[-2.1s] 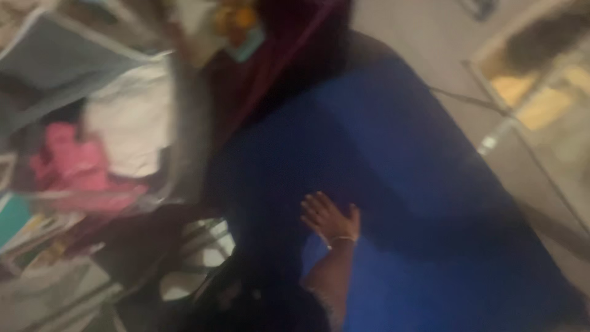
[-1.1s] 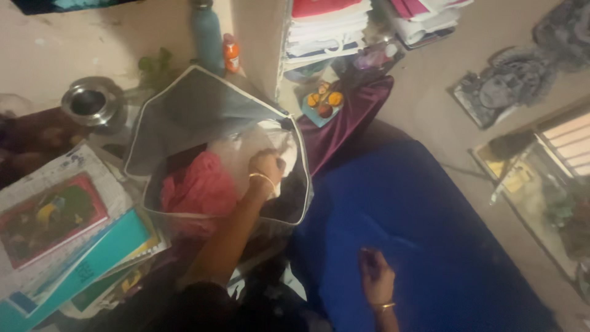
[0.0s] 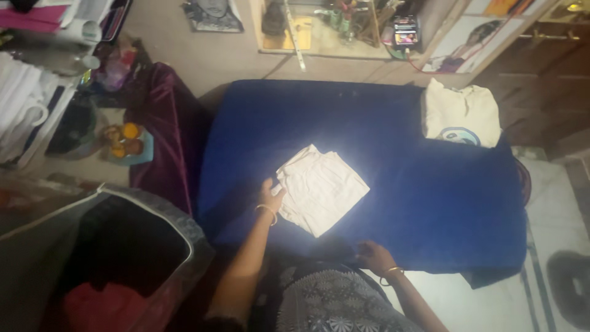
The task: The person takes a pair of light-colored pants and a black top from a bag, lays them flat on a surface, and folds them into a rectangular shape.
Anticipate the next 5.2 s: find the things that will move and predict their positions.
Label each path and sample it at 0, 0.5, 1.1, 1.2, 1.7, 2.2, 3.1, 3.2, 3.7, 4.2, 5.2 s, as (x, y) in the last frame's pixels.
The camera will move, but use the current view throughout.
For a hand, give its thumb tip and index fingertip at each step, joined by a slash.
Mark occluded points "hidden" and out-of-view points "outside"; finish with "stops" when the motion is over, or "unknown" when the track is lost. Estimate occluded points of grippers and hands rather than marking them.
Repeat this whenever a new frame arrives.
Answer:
light cream pants: (322, 189) (323, 194) (349, 203) (352, 204) (373, 171) (361, 204) (375, 203) (374, 205) (395, 216) (379, 90) (380, 198)
left hand: (286, 190)/(271, 181) (326, 182)/(324, 174) (291, 183)/(270, 177) (291, 175)/(268, 172) (204, 126)/(210, 120) (218, 179)/(214, 185) (361, 209)/(375, 181) (359, 213)/(375, 197) (246, 161)/(254, 156) (151, 95)/(151, 72) (243, 177)/(234, 183)
right hand: (357, 257)/(357, 246) (359, 232)/(355, 225) (413, 225)/(407, 221) (419, 223)/(410, 221) (550, 211)/(535, 216) (490, 212)/(494, 209) (476, 271)/(467, 264) (487, 285)/(477, 275) (579, 232)/(573, 224) outside (470, 189)/(485, 191)

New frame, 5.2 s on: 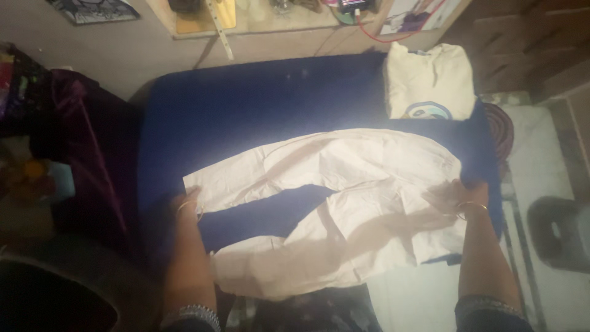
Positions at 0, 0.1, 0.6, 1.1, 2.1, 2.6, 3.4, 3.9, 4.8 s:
light cream pants: (355, 198) (355, 197) (349, 175) (350, 186) (341, 177) (338, 183) (336, 186) (336, 178) (331, 173)
left hand: (200, 186)/(192, 193) (204, 179)/(191, 184) (182, 120)/(164, 118) (277, 249)/(269, 237) (187, 221)/(181, 219) (226, 163)/(226, 164) (210, 161)/(216, 162) (199, 164)/(183, 162) (299, 143)/(291, 122)
right hand: (456, 179)/(471, 179) (453, 176)/(467, 177) (470, 135)/(477, 135) (334, 237)/(328, 222) (443, 228)/(464, 231) (352, 220)/(353, 213) (357, 136)/(363, 125) (350, 132)/(361, 122) (322, 146)/(325, 131)

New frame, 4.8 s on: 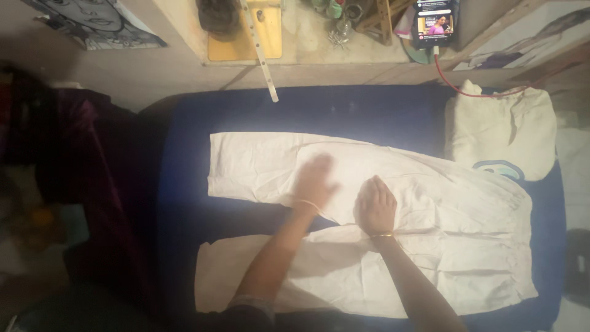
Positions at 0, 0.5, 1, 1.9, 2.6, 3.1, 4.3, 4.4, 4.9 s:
light cream pants: (369, 229) (370, 225) (368, 222) (369, 219) (368, 233) (369, 236) (366, 233) (363, 235) (359, 243)
left hand: (332, 183)/(324, 157) (316, 168)/(309, 142) (321, 179)/(313, 152) (255, 134)/(235, 114) (221, 189)/(208, 189) (213, 192)/(205, 190) (231, 140)/(203, 131) (269, 159)/(251, 141) (255, 177)/(235, 157)
right hand: (361, 196)/(367, 180) (362, 193)/(368, 178) (361, 191)/(368, 175) (360, 191)/(370, 175) (345, 207)/(354, 193) (333, 230)/(328, 218) (344, 197)/(360, 173) (343, 197)/(360, 174) (409, 206)/(439, 198)

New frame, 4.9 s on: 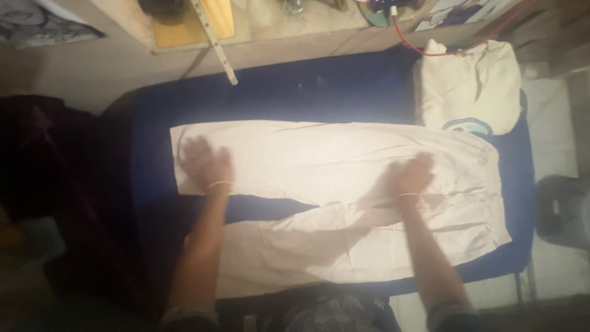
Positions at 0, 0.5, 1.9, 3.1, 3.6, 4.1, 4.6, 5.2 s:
light cream pants: (346, 205) (358, 212) (347, 202) (365, 221) (364, 230) (358, 186) (347, 166) (347, 171)
left hand: (237, 154)/(214, 137) (177, 193)/(150, 194) (281, 239)/(262, 221) (168, 276)/(168, 276) (153, 289)/(145, 278) (144, 149)/(138, 146) (204, 171)/(200, 170) (193, 185)/(192, 190)
right hand: (391, 164)/(418, 152) (398, 179)/(410, 163) (343, 275)/(351, 248) (517, 280)/(520, 262) (524, 277)/(532, 268) (533, 170)/(544, 166) (453, 206)/(462, 204) (444, 202)/(449, 198)

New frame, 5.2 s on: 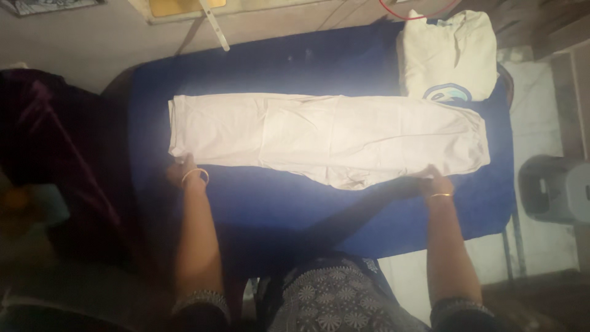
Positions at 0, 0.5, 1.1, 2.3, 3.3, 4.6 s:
light cream pants: (334, 138) (336, 145) (339, 152) (336, 170) (333, 173) (331, 160)
left hand: (189, 155)/(189, 160) (197, 149)/(194, 151) (194, 141)/(191, 142) (254, 202)/(243, 186) (185, 156)/(163, 147) (220, 138)/(198, 123)
right hand: (424, 165)/(429, 163) (363, 192)/(371, 185) (371, 211)/(367, 205) (329, 213)/(336, 189) (339, 183)/(341, 169) (308, 159)/(313, 140)

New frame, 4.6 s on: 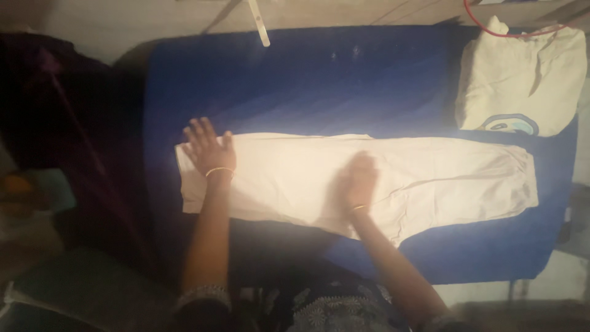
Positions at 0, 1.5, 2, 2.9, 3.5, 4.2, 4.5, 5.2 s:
light cream pants: (364, 183) (356, 181) (363, 197) (355, 188) (410, 187) (393, 190) (394, 188) (392, 194)
left hand: (243, 138)/(221, 118) (269, 190)/(248, 171) (343, 215)/(341, 185) (205, 142)/(201, 132) (141, 186)/(144, 179) (208, 187)/(205, 200) (214, 188)/(205, 185) (208, 196)/(199, 197)
right hand: (337, 175)/(346, 154) (333, 141)/(345, 115) (311, 221)/(320, 195) (478, 158)/(493, 140) outside (448, 227)/(456, 231) (447, 227)/(453, 233) (427, 236)/(432, 240)

